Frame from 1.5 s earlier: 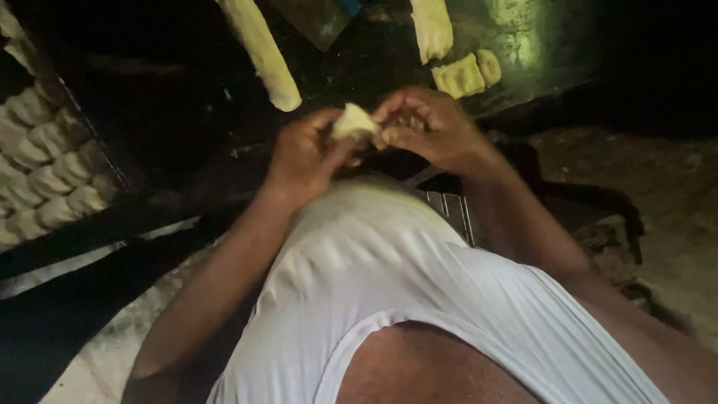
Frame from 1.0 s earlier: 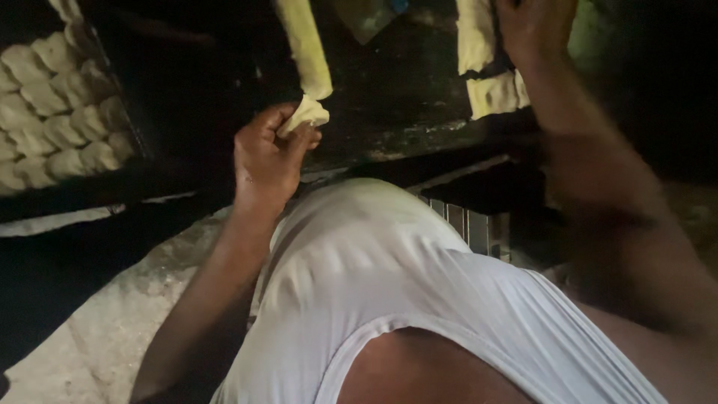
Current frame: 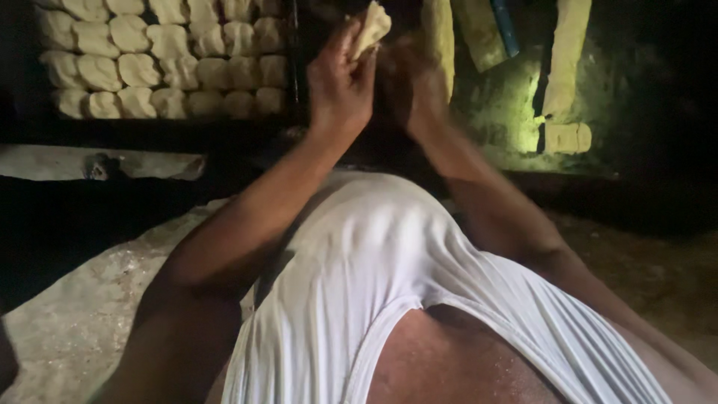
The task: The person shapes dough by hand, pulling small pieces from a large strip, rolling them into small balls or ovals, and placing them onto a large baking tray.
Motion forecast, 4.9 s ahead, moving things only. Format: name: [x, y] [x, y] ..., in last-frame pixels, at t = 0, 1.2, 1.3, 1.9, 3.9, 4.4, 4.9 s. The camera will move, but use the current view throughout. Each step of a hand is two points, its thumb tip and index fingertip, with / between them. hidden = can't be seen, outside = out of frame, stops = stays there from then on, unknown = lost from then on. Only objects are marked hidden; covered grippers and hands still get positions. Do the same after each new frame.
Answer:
small dough piece: [371, 29] [398, 74] [399, 87] [413, 82] hidden hidden hidden
left hand: [372, 54]/[360, 25] [394, 74]/[406, 70] [398, 75]/[406, 81] [411, 96]/[394, 73] [247, 45]/[232, 29] unknown
right hand: [416, 45]/[408, 35] [400, 92]/[414, 67] [400, 109]/[420, 80] [424, 67]/[432, 54] unknown

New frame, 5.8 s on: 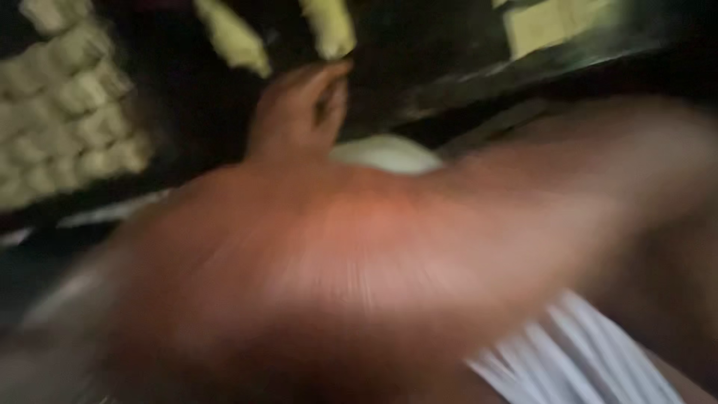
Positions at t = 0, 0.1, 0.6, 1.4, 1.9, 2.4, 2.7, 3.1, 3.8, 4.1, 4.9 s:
small dough piece: [536, 28] [536, 28] outside [349, 89] [318, 100] [241, 146] [269, 134] [280, 120] [339, 108] [270, 101] hidden
left hand: [352, 94]/[354, 64] [353, 105]/[356, 76] [372, 96]/[370, 67] [364, 77]/[358, 64] [330, 100]/[308, 114] [270, 137]/[252, 141] [299, 111]/[298, 93] [299, 102]/[297, 82] [191, 144]/[152, 115] [159, 160]/[119, 142] [161, 156]/[129, 138]
right hand: [357, 181]/[338, 174] [359, 141]/[341, 132] outside [377, 76]/[379, 60] [344, 71]/[359, 53] [297, 73]/[291, 67] [290, 118]/[295, 87] [314, 99]/[311, 92] [358, 93]/[365, 77] [300, 84]/[297, 67] [184, 35]/[167, 15]

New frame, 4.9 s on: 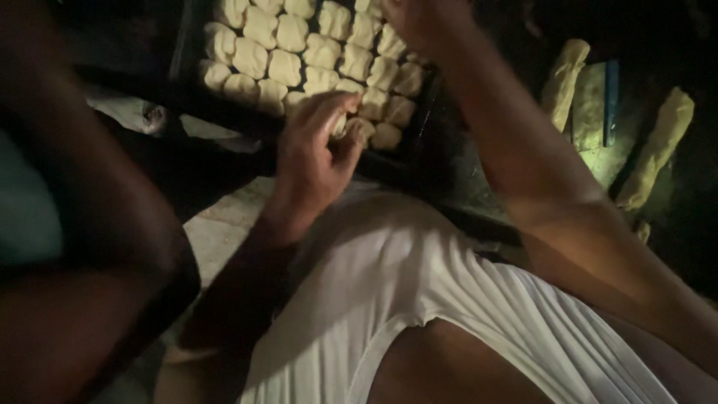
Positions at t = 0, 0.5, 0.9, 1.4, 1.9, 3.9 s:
long dough strip: [563, 85] [563, 85] [599, 117] [652, 164] [578, 170] [557, 170]
left hand: [359, 123]/[356, 95] [365, 127]/[366, 104] [432, 132]/[441, 110] [501, 143]/[512, 129] [495, 176]/[528, 131] [486, 158]/[496, 136]
right hand: [384, 37]/[383, 15] [423, 42]/[423, 23] unknown

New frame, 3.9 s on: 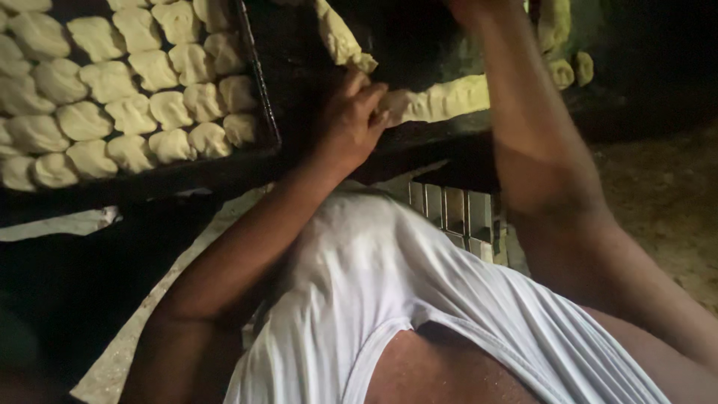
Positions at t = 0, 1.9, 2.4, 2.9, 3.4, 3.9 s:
dough scraper with blue handle: hidden [434, 34] [401, 25] stops
small dough piece: hidden [340, 138] [267, 88] [342, 90] [363, 91] [334, 86]
left hand: [386, 112]/[384, 87] [337, 154]/[331, 140] [270, 98]/[247, 69] [342, 92]/[348, 95] [350, 109]/[338, 105] [340, 103]/[345, 79]

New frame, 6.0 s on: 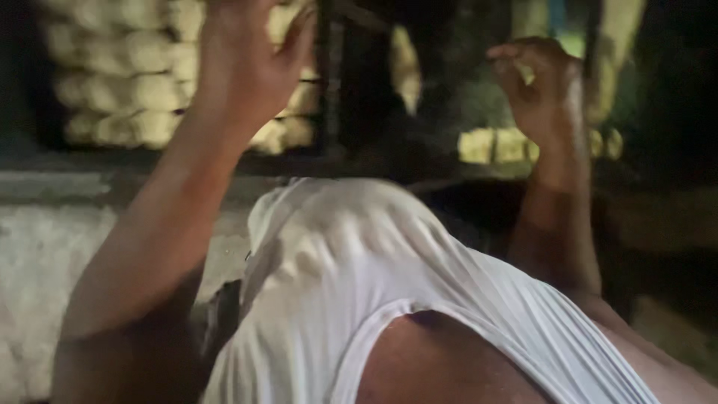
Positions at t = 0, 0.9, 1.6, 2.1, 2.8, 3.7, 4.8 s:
small dough piece: [476, 146] [370, 5] [420, 79] [423, 86] [454, 96] [403, 107] hidden
left hand: [315, 27]/[310, 1] [366, 9]/[354, 12] [427, 102]/[426, 85] [408, 65]/[419, 70] [444, 108]/[445, 95] [373, 79]/outside outside
right hand: [505, 61]/[500, 55] [375, 61]/[371, 49] [427, 57]/[433, 25] [423, 95]/[435, 73] [461, 58]/[462, 53] [412, 98]/[412, 85] unknown

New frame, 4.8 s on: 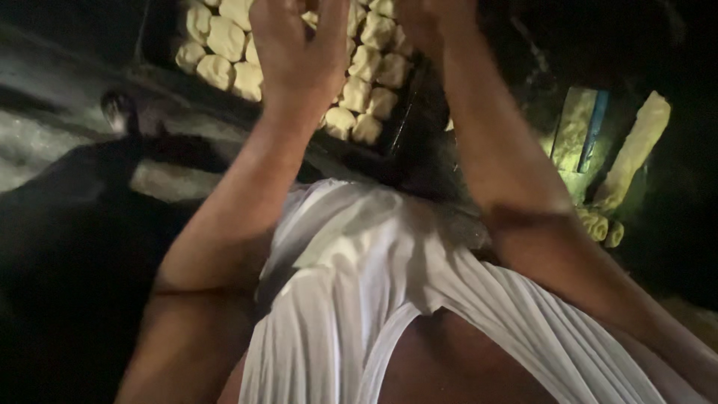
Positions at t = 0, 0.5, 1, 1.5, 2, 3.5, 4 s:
small dough piece: [558, 194] [558, 194] [555, 178] [485, 115] [468, 54] [577, 150] [478, 132]
left hand: outside [368, 16]/outside [441, 88]/[446, 70] [440, 100]/[438, 99] [441, 55]/[441, 35] [510, 145]/[494, 140] [435, 141]/[422, 143]

